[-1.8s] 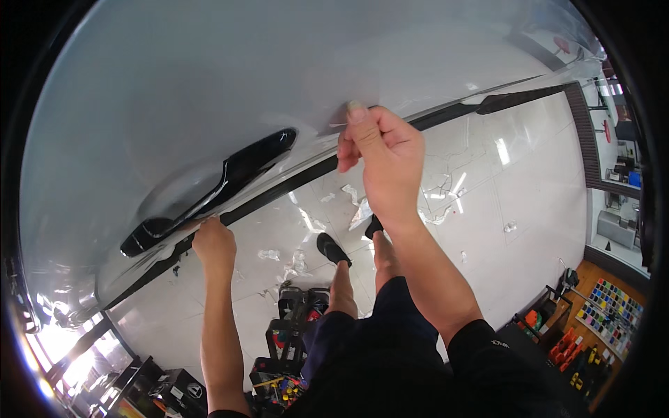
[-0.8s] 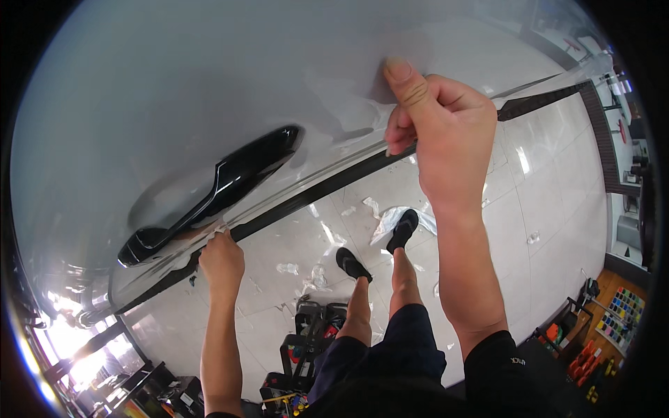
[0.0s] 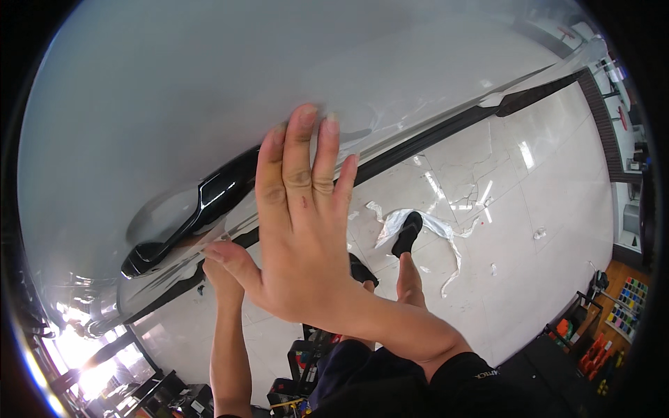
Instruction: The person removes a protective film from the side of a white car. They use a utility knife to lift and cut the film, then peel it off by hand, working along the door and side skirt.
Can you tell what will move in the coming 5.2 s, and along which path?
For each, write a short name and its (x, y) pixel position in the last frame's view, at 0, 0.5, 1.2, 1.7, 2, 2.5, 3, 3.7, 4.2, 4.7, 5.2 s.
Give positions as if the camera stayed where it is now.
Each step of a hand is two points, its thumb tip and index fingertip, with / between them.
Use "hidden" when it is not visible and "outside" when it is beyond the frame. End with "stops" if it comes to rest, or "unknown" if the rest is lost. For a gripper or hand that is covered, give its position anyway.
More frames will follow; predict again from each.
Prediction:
clear protective film: (355, 99) (294, 110) (293, 108) (354, 104) (351, 107) (391, 89) (365, 104) (358, 103) (393, 85) (373, 91) (373, 91)
left hand: (233, 241)/(237, 251) (234, 242)/(231, 253) (231, 241)/(231, 250) (230, 242)/(229, 245) (229, 244)/(229, 244) (229, 239)/(228, 241) (234, 237)/(230, 237) (238, 230)/(236, 231) (238, 226)/(236, 227) (270, 256)/(275, 264) (393, 305)/(388, 310)
right hand: (214, 248)/(277, 133) (237, 192)/(333, 79) (238, 202)/(344, 71) (241, 270)/(297, 142) (436, 72)/(511, 38) (315, 180)/(388, 83) (312, 280)/(331, 224) (184, 175)/(294, 93) (307, 281)/(341, 213) (429, 257)/(429, 221) (464, 212)/(468, 210)

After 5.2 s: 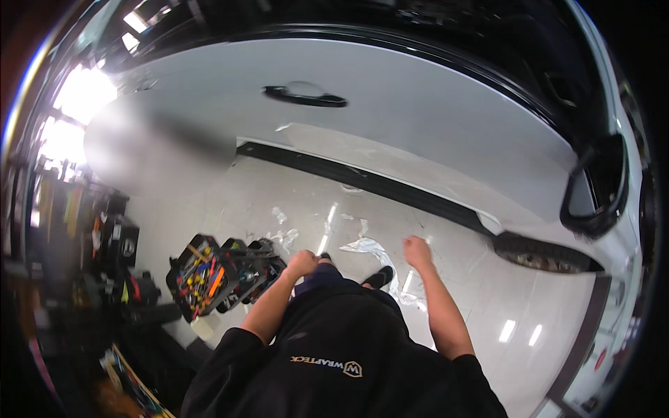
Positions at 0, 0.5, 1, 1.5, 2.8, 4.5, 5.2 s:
black rolling tool cart: (214, 276) (214, 276) (214, 276) (216, 275) (213, 256) (206, 271) (206, 271)
left hand: (319, 257)/(312, 261) (277, 305)/(277, 306) (215, 352)/(220, 353) (196, 305)/(194, 299) (181, 277)/(181, 275) (258, 273)/(239, 268) (387, 78)/(340, 65)
right hand: (405, 242)/(409, 247) (397, 299)/(404, 293) (244, 287)/(261, 280) (239, 283)/(249, 281) (263, 370)/(268, 369) (422, 310)/(415, 317) (477, 311)/(474, 320)

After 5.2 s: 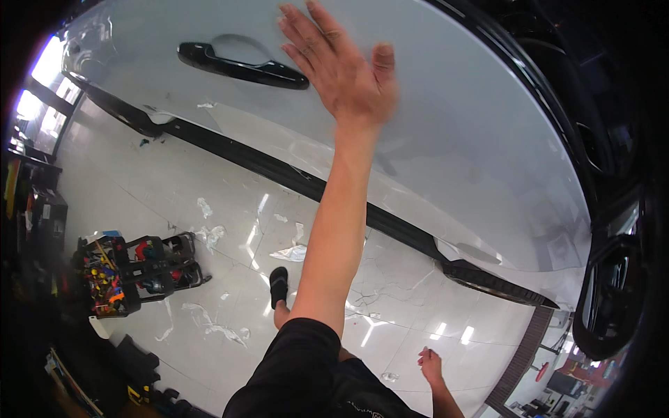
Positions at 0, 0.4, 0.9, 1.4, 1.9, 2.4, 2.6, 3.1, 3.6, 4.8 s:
left hand: (391, 47)/(308, 6) (399, 118)/(333, 80) (392, 77)/(302, 21) (387, 52)/(317, 22) (446, 137)/(374, 95) (426, 78)/(349, 75) (435, 112)/(360, 89) (431, 96)/(349, 76) (325, 239)/(319, 218) (210, 369)/(209, 372)
right hand: (425, 348)/(420, 356) (413, 323)/(405, 331) (406, 351)/(401, 358) (406, 349)/(397, 357) (421, 318)/(411, 326) (392, 358)/(383, 367) (405, 340)/(396, 347) (384, 348)/(375, 353) (384, 339)/(375, 344) unknown

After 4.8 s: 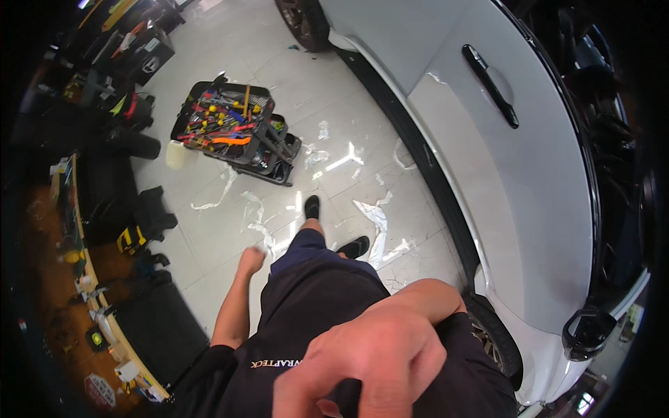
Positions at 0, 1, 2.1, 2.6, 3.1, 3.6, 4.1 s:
left hand: (265, 253)/(260, 255) (232, 146)/(233, 149) (235, 149)/(235, 153) (238, 146)/(237, 149) (192, 139)/(192, 140) (188, 144)/(188, 145) (193, 139)/(193, 139)
right hand: outside (92, 115)/(69, 107) (114, 156)/(95, 113) (116, 153)/(102, 127) (129, 166)/(115, 165) (78, 205)/(76, 239) (83, 214)/(67, 246)

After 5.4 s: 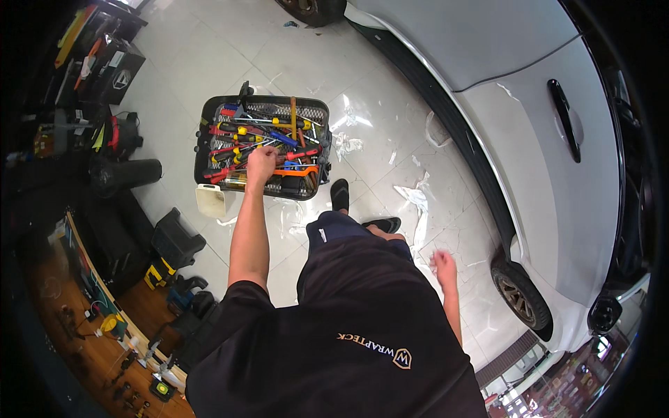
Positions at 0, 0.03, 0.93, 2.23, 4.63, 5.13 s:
gray utility knife: (474, 141) (474, 141) (474, 141) (474, 141) (475, 104) (473, 104)
left hand: (276, 152)/(277, 154) (275, 153)/(275, 156) (299, 171)/(291, 169) (504, 91)/(503, 76) unknown
right hand: (437, 259)/(434, 260) (436, 268)/(434, 272) (425, 246)/(422, 246) (468, 156)/(476, 150) (479, 122)/(480, 113) (477, 125)/(479, 115)

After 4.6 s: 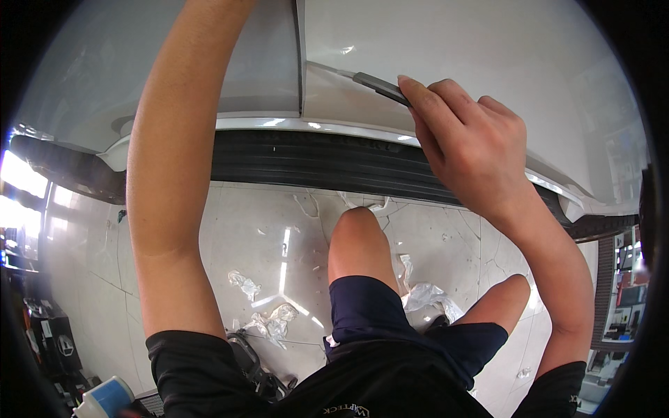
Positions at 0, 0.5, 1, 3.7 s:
clear protective film: hidden hidden (470, 66) (520, 94)
gray utility knife: (371, 84) (375, 91) (464, 118) (602, 217)
right hand: (432, 120)/(411, 87) (433, 135)/(415, 98) (498, 164)/(491, 126) (600, 230)/(604, 224)

